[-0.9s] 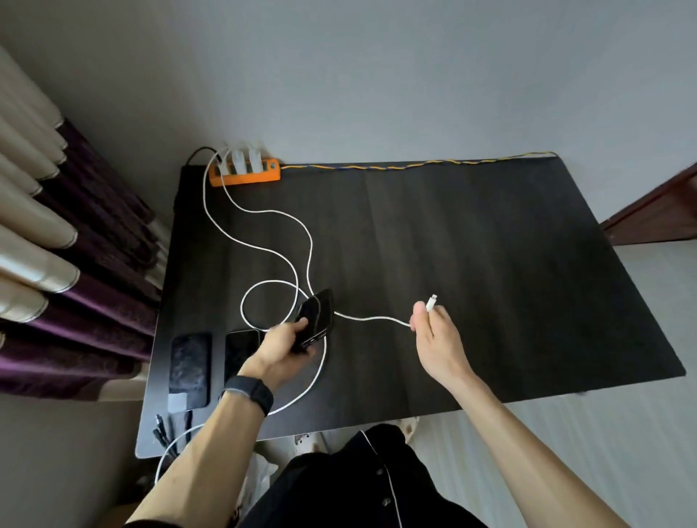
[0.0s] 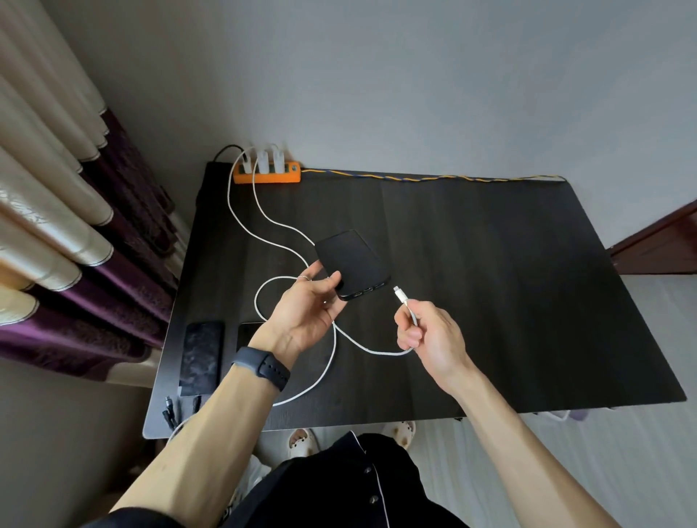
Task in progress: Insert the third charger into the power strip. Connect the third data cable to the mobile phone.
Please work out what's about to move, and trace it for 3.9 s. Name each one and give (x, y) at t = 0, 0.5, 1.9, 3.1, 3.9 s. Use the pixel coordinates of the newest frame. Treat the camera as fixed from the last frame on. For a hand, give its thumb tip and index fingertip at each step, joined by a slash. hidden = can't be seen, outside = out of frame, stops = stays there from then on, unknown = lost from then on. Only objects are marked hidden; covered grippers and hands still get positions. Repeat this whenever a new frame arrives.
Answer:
large black smartphone: (353, 263) (360, 261) (353, 363) (315, 368) (311, 352)
white data cable: (310, 242) (313, 243) (374, 272) (345, 271) (345, 271)
left hand: (342, 279)/(338, 260) (350, 276)/(343, 259) (338, 390)/(341, 349) (268, 390)/(259, 378) (253, 404)/(271, 365)
right hand: (408, 303)/(402, 334) (397, 303)/(403, 331) (423, 365)/(431, 346) (324, 362)/(341, 356) (306, 395)/(316, 339)

